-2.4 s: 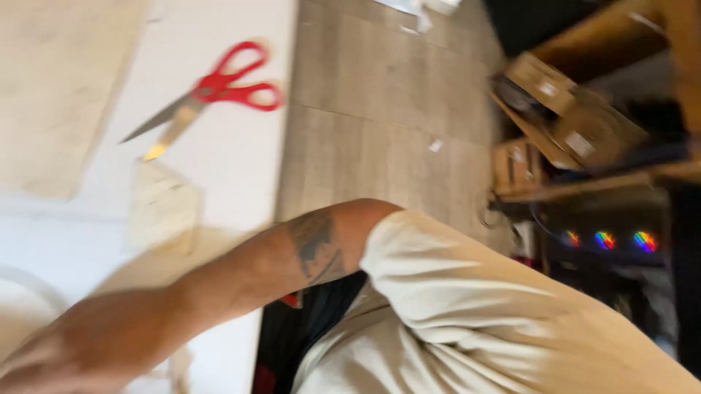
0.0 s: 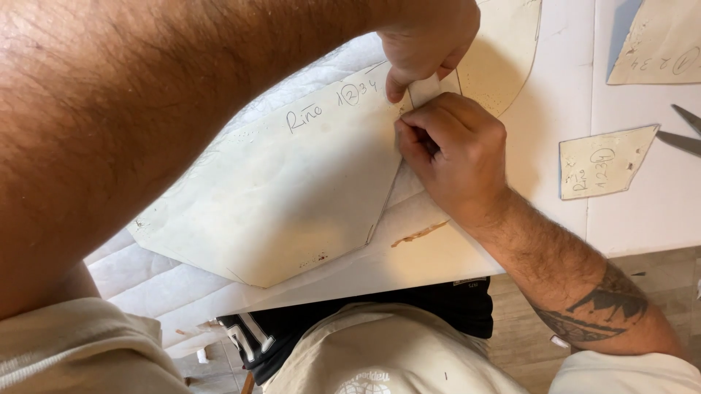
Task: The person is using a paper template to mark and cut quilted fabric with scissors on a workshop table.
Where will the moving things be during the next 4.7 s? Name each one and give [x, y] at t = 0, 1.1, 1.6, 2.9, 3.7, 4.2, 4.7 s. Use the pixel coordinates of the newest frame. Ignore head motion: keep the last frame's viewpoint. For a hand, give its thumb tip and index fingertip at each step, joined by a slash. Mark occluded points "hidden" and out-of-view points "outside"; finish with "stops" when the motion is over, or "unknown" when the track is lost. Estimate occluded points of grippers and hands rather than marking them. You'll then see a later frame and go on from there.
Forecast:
red-handled scissors: [686, 134] [686, 134] [686, 134] outside outside outside [542, 169]
large six-sided paper template: [279, 181] [272, 183] [267, 184] [280, 198] [255, 182] [254, 192] [207, 245]
white quilted fabric: [181, 279] [191, 135] [211, 118] [131, 119] [162, 114] [173, 113] [148, 149]
left hand: [384, 105]/[419, 76] [371, 89]/[426, 90] [372, 97]/[426, 94] [256, 243]/[204, 192] [123, 349]/[72, 259] [111, 283]/[37, 222] [122, 329]/[36, 253]
right hand: [412, 114]/[412, 127] [417, 130]/[415, 131] [407, 118]/[413, 132] outside unknown

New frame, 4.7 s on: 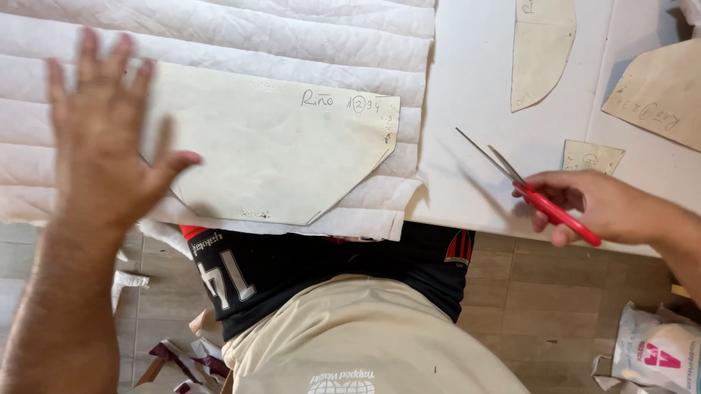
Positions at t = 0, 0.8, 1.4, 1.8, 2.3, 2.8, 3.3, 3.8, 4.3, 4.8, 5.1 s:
red-handled scissors: [528, 192] [453, 108] [457, 109] [431, 102] [412, 98] [395, 95] [361, 90] [338, 89] [345, 87] [318, 79] [312, 76]
large six-sided paper template: [263, 140] [227, 114] stops
white quilted fabric: [230, 44] [283, 73] stops
left hand: [209, 150]/[150, 53] [345, 215]/[367, 130] [344, 216]/[371, 132] [344, 220]/[371, 132] [343, 221]/[374, 130] [340, 224]/[373, 129] [345, 222]/[372, 136] [343, 224]/[366, 134] [339, 235]/[335, 167] [227, 136]/[196, 97] [220, 135]/[191, 94]
right hand: [542, 247]/[521, 198] [474, 150]/[471, 133] [484, 143]/[468, 124] [456, 135]/[450, 122] [444, 129]/[431, 117] [427, 121]/[408, 108] [394, 118]/[391, 109] [372, 121]/[365, 110] [377, 115]/[371, 110] [348, 110]/[340, 110] [348, 103]/[338, 102]

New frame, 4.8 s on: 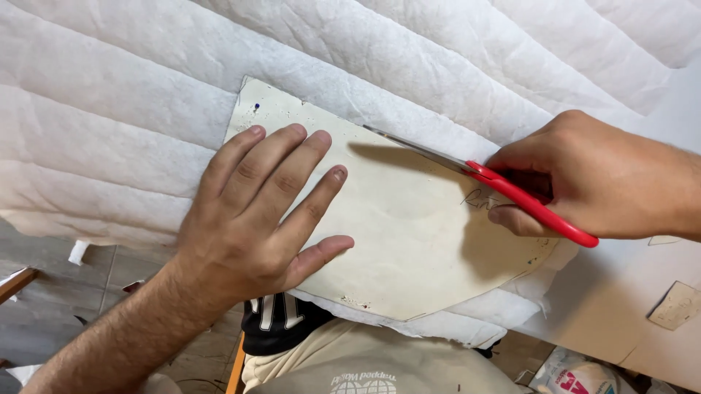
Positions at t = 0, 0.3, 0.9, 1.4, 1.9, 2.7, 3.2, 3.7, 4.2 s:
red-handled scissors: [479, 171] [475, 165] [443, 145] [408, 121] [360, 102] [672, 359] outside [523, 379] [508, 379]
large six-sided paper template: [383, 213] [383, 213] [383, 213] [383, 213] [383, 213] [417, 228] [494, 226] [469, 217] [508, 217]
white quilted fabric: [340, 66] [340, 66] [340, 66] [340, 66] [340, 66] [445, 96] [470, 82] [432, 40] [334, 282]
left hand: [363, 237]/[335, 172] [356, 236]/[329, 166] [353, 237]/[329, 176] [349, 235]/[330, 178] [349, 236]/[328, 181] [384, 237]/[362, 192] [439, 239]/[450, 205] [584, 186]/[601, 148] [629, 177]/[617, 152]
right hand: [498, 218]/[475, 199] [499, 207]/[480, 193] [468, 189]/[452, 182] [435, 170]/[415, 158] [392, 153]/[391, 138] outside outside outside outside/[497, 386]

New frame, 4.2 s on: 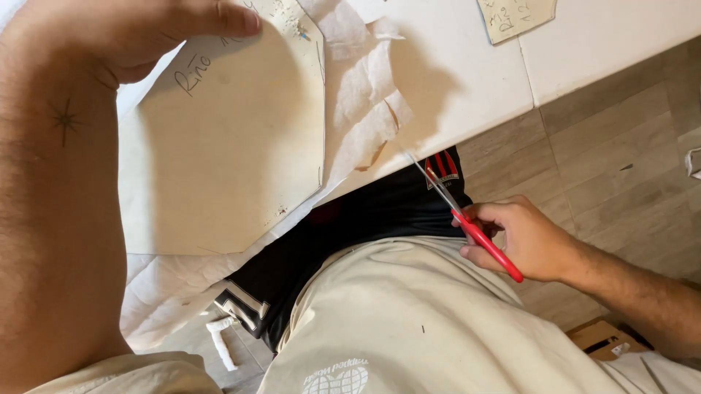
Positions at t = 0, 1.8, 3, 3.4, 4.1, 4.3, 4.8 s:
red-handled scissors: [462, 219] [439, 163] [413, 122] [403, 108] [391, 96] [388, 96] [470, 93]
large six-sided paper template: [225, 137] [232, 132] hidden [243, 147] [258, 150] [257, 153] [233, 164]
white quilted fabric: [170, 285] [182, 272] hidden [165, 284] [2, 138] outside [79, 249]
left hand: [247, 19]/[224, 14] [126, 82]/[115, 64] unknown
right hand: [462, 251]/[459, 232] [430, 198]/[434, 175] [416, 164]/[420, 143] [411, 141]/[412, 135] [391, 129]/[392, 121] [382, 137]/[386, 125] [449, 134]/[445, 106]

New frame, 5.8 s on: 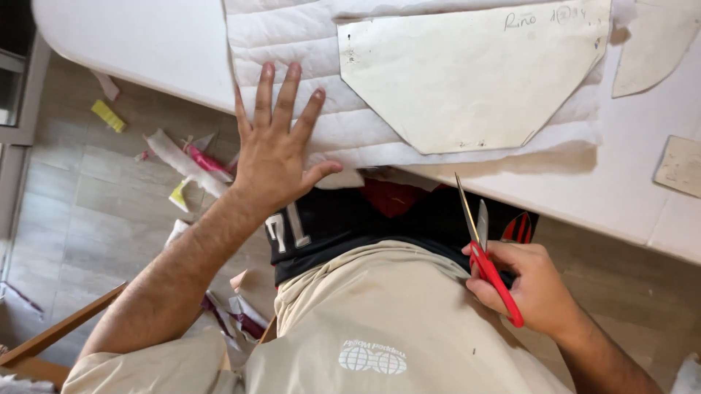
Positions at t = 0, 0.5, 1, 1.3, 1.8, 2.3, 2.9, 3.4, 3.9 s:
red-handled scissors: [480, 252] [444, 245] [406, 198] [400, 194] [395, 176] [387, 145] [385, 110] [376, 98] [372, 100]
large six-sided paper template: [471, 71] [494, 75] [482, 86] stops
white quilted fabric: [290, 55] [332, 92] [331, 91] [324, 97] [310, 96] [306, 94] stops
left hand: [346, 169]/[325, 86] [359, 180]/[373, 167] [345, 180]/[365, 165] [339, 180]/[361, 163] [329, 181]/[351, 168] [321, 190]/[348, 177] [319, 205]/[348, 191] [340, 200]/[345, 197] [338, 203]/[341, 198]
right hand: [470, 281]/[466, 260] [439, 278]/[437, 274] [395, 227]/[401, 235] [390, 224]/[395, 231] [378, 200]/[388, 217] [372, 176]/[386, 196] [375, 133]/[391, 154] [358, 119]/[399, 135] [354, 123]/[389, 142]

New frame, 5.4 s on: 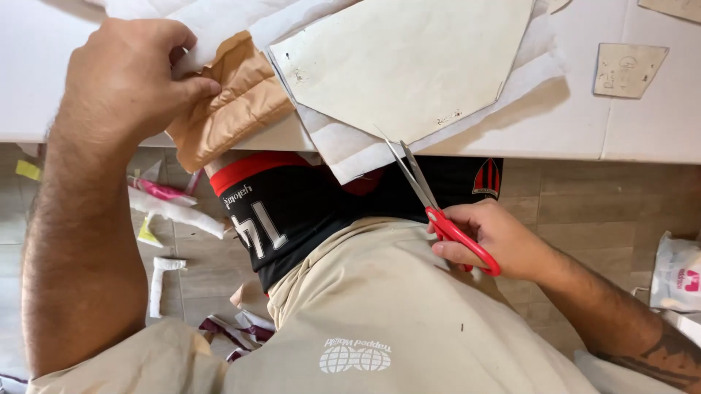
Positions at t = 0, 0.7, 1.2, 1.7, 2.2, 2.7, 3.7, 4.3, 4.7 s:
red-handled scissors: [436, 217] [480, 228] [479, 237] [462, 167] [393, 52] [433, 54] [571, 38] [531, 213] [513, 225]
large six-sided paper template: [405, 60] [409, 60] [417, 62] [426, 63] [383, 58] [384, 32] [384, 32] [459, 58] [466, 69]
white quilted fabric: [225, 49] [215, 61] [205, 41] [235, 54] [229, 23] [229, 23] [229, 23] outside outside
left hand: [212, 88]/[184, 69] [401, 220]/[419, 123] [363, 143]/[314, 48] [385, 181]/[353, 102] [341, 132]/[349, 118] [343, 126]/[351, 114] [360, 128]/[372, 112] [366, 57]/outside [393, 74]/outside
right hand: [433, 251]/[432, 243] [475, 258]/[467, 243] [475, 268]/[466, 253] [461, 210]/[457, 183] [422, 91]/[443, 68] [460, 65]/[474, 38] [597, 54]/[610, 44] [520, 240]/[512, 220] [501, 247]/[507, 241]

